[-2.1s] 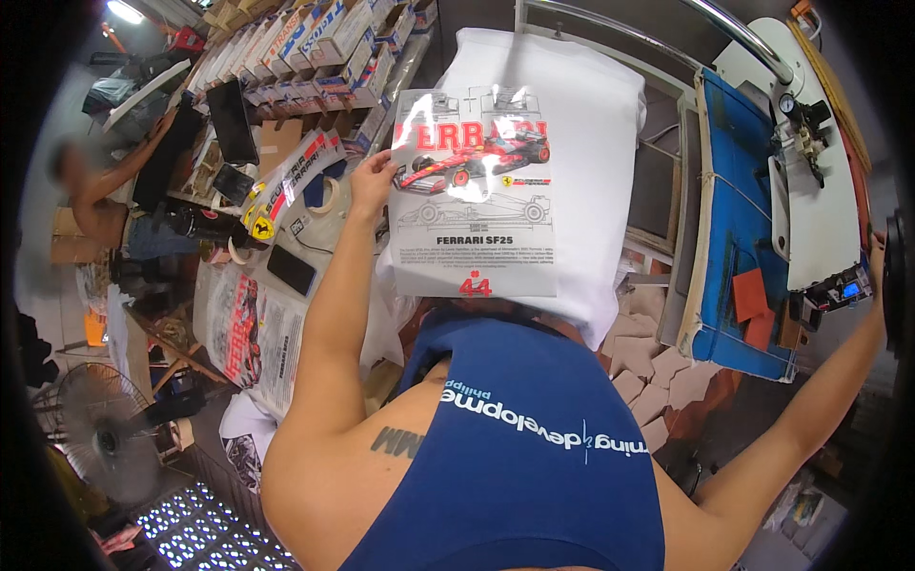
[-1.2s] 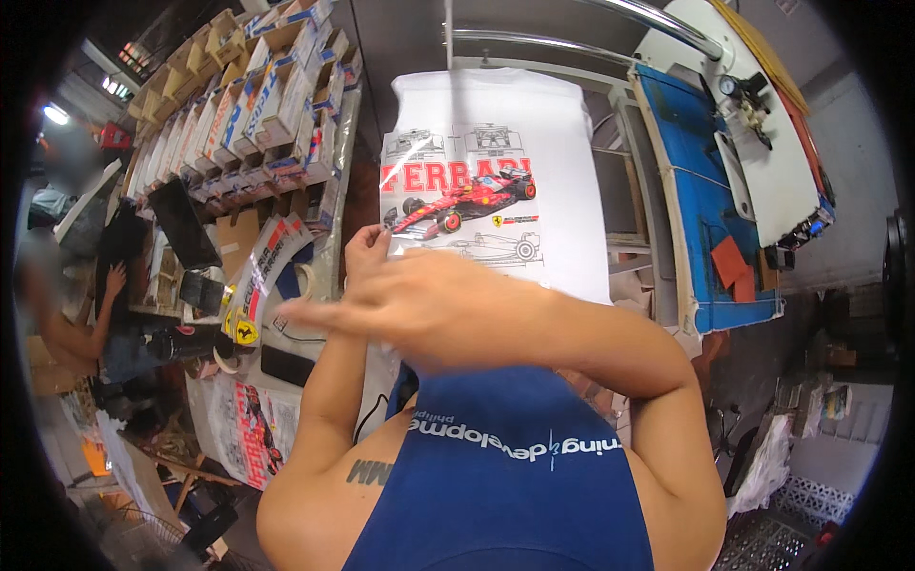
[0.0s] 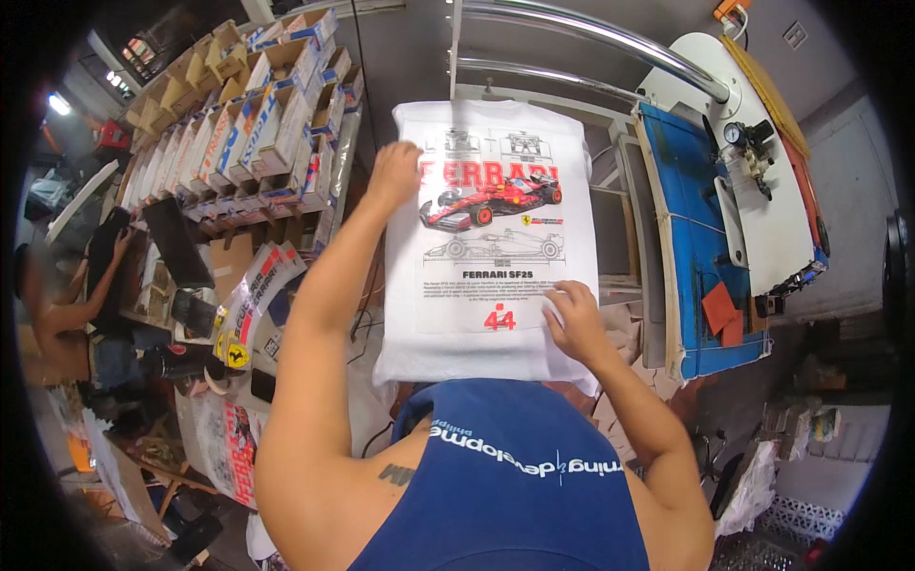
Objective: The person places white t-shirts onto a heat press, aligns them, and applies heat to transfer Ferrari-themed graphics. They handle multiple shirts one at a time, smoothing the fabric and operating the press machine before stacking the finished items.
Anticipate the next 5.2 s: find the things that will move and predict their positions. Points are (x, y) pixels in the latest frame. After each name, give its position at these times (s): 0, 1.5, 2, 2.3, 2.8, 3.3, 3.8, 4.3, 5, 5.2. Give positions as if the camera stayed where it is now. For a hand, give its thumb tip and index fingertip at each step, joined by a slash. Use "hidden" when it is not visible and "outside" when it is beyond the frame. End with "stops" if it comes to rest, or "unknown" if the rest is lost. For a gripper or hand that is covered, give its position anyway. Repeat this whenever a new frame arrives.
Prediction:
left hand: (415, 166)/(420, 153) (434, 301)/(433, 274) stops
right hand: (544, 314)/(543, 293) (555, 304)/(566, 279) stops

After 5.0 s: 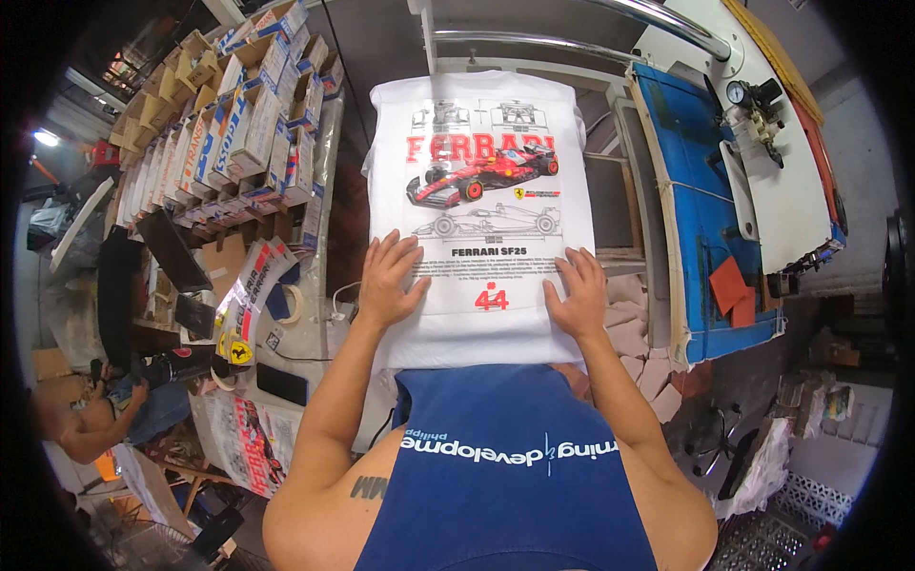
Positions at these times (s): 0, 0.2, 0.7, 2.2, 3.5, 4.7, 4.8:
left hand: (423, 281)/(419, 251) (424, 280)/(420, 251) (424, 281)/(420, 253) (386, 220)/(373, 209) (259, 232)/(200, 243) (345, 238)/(350, 232) (347, 238)/(350, 233)
right hand: (549, 284)/(560, 262) (550, 285)/(560, 262) (549, 285)/(560, 262) (599, 246)/(606, 244) (621, 240)/(614, 239) stops

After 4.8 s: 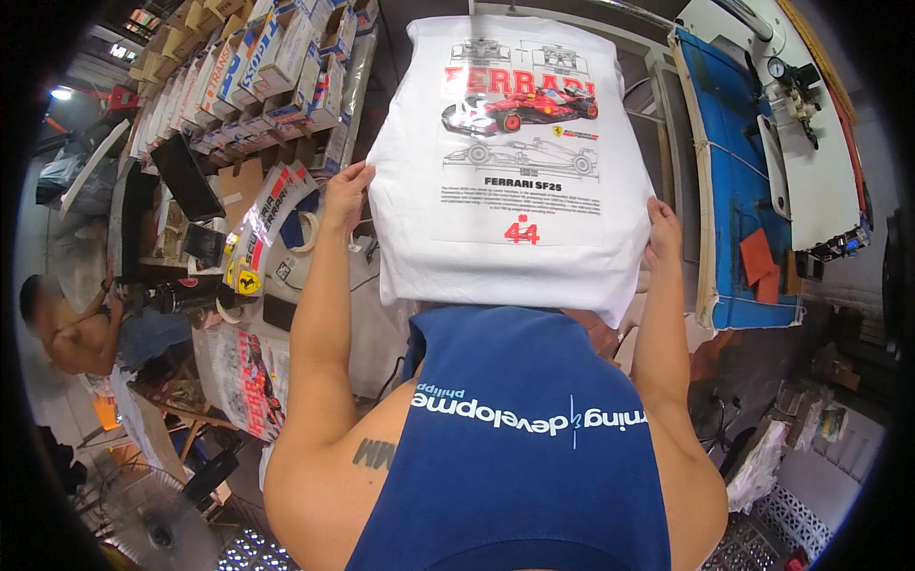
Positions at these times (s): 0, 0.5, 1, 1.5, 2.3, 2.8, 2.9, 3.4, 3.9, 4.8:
left hand: (372, 165)/(376, 161) (371, 165)/(372, 156) (370, 168)/(317, 145) (368, 166)/(340, 145) (372, 170)/(368, 163) (435, 220)/(434, 204) (434, 221)/(433, 204) (434, 220)/(434, 204) (432, 221)/(435, 211) (434, 223)/(438, 204)
right hand: (650, 197)/(644, 199) (650, 196)/(643, 199) (650, 196)/(644, 198) (649, 196)/(643, 198) (644, 203)/(645, 204) (592, 241)/(600, 228) stops

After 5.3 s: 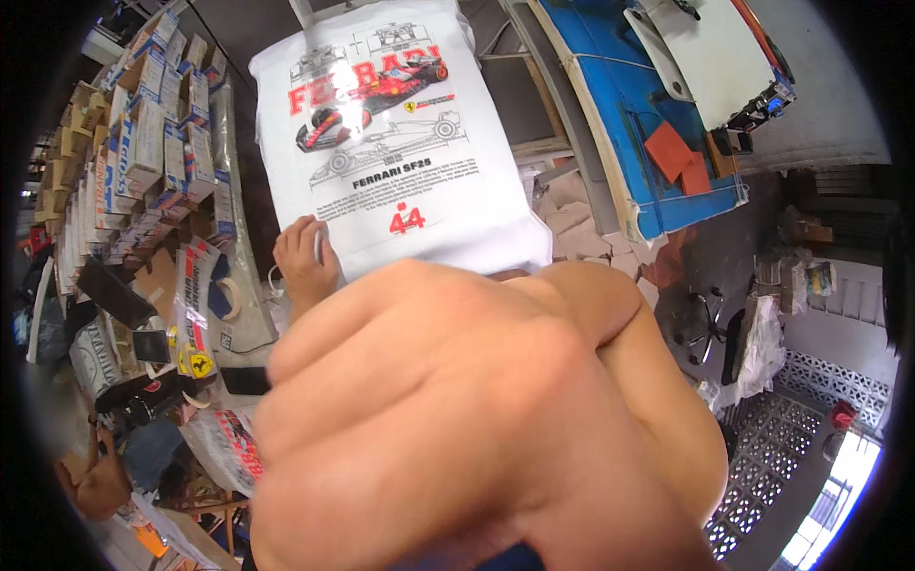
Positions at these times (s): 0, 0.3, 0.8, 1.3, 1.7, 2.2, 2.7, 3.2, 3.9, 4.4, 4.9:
left hand: (321, 242)/(318, 222) (321, 242)/(318, 222) (322, 244)/(318, 222) (321, 242)/(318, 223) (325, 243)/(321, 225) (325, 245)/(322, 226) (326, 245)/(322, 224) (207, 220)/(196, 202) (258, 217)/(263, 216) (254, 222)/(256, 219) (259, 230)/(262, 228)
right hand: (351, 510)/(267, 539) (339, 533)/(249, 569) (308, 544)/(227, 570) (322, 515)/(248, 538) (477, 181)/(489, 163) (476, 199)/(482, 172) (476, 199)/(482, 172) (474, 201)/(481, 174) (531, 132)/(532, 136) (547, 137)/(540, 136) (534, 148)/(528, 151)

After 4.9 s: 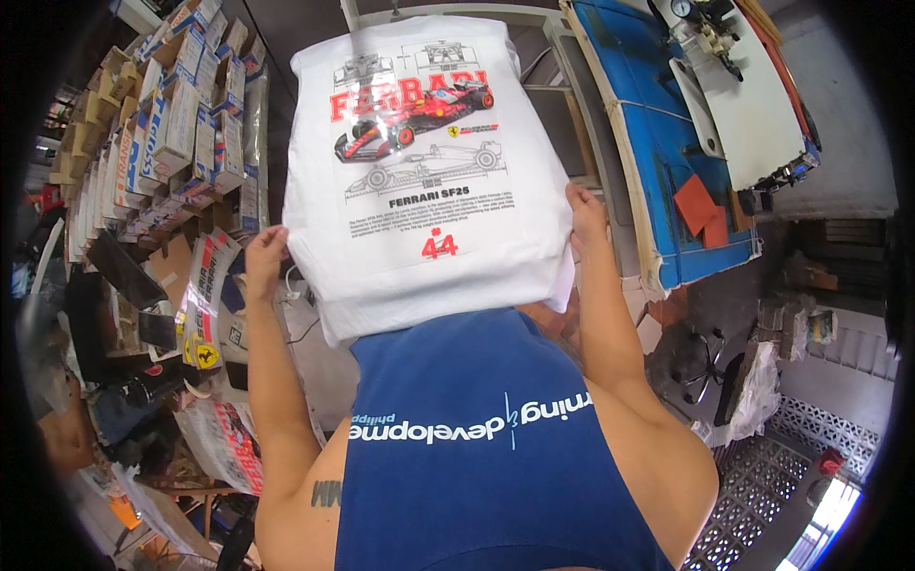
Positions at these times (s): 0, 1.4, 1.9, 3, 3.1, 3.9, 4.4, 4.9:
white t-shirt: (426, 174) (443, 291) stops
heat press head with blue platen: (692, 137) (692, 137) (692, 137) (675, 130) (667, 128) (455, 163) (398, 178) (412, 176)
left hand: (283, 230)/(285, 228) (326, 234)/(323, 220) (357, 254)/(351, 239) (359, 255)/(352, 243) (359, 255)/(352, 243) (275, 294)/(267, 284) (339, 387)/(335, 381) (451, 408)/(451, 408)
right hand: (565, 184)/(559, 186) (527, 201)/(532, 184) (506, 229)/(517, 215) (733, 173)/(736, 191) (728, 173)/(732, 190) (447, 219)/(554, 123) (402, 223)/(430, 222) (374, 242)/(394, 180)

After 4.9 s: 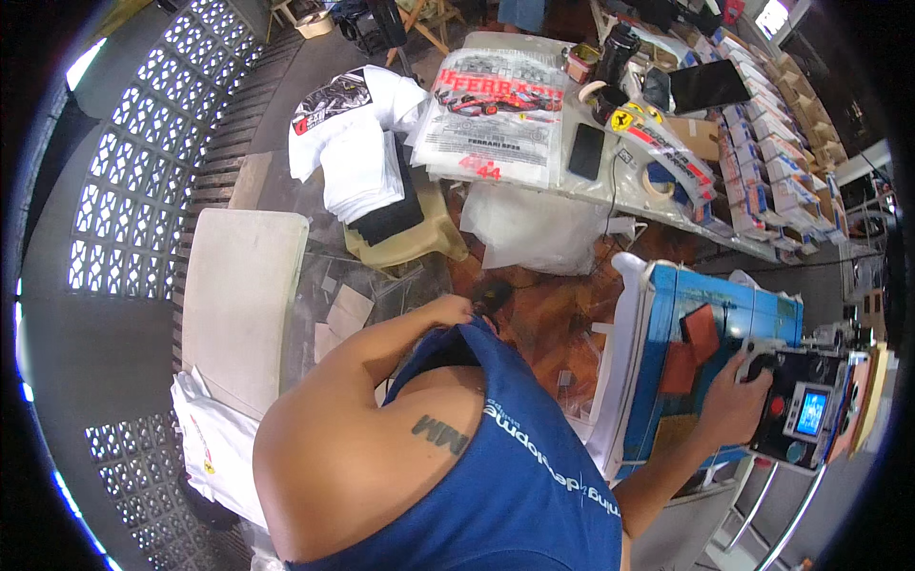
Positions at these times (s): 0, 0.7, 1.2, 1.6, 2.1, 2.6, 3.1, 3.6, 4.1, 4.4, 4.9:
bunch of Ferrari transfer sheets: (496, 114) (496, 114) (496, 114) (498, 114) (496, 112) (496, 114) (511, 101) (499, 114) (499, 115) (502, 113) (511, 104)
left hand: (470, 321)/(463, 320) (398, 331)/(398, 331) (450, 226)/(450, 228) (456, 136)/(438, 138) (455, 131)/(443, 130) (445, 133)/(426, 124) (492, 121)/(489, 115) (456, 129)/(453, 124) (453, 135)/(443, 125) (452, 137)/(447, 124) (479, 135)/(486, 124)
right hand: (744, 353)/(762, 373) (737, 354)/(758, 371) (745, 354)/(757, 375) (755, 366)/(767, 384) (755, 373)/(768, 391) (755, 374)/(763, 393) (756, 377)/(766, 392) (758, 375)/(765, 392) (757, 375)/(763, 394) (758, 374)/(763, 393) (749, 373)/(771, 385)

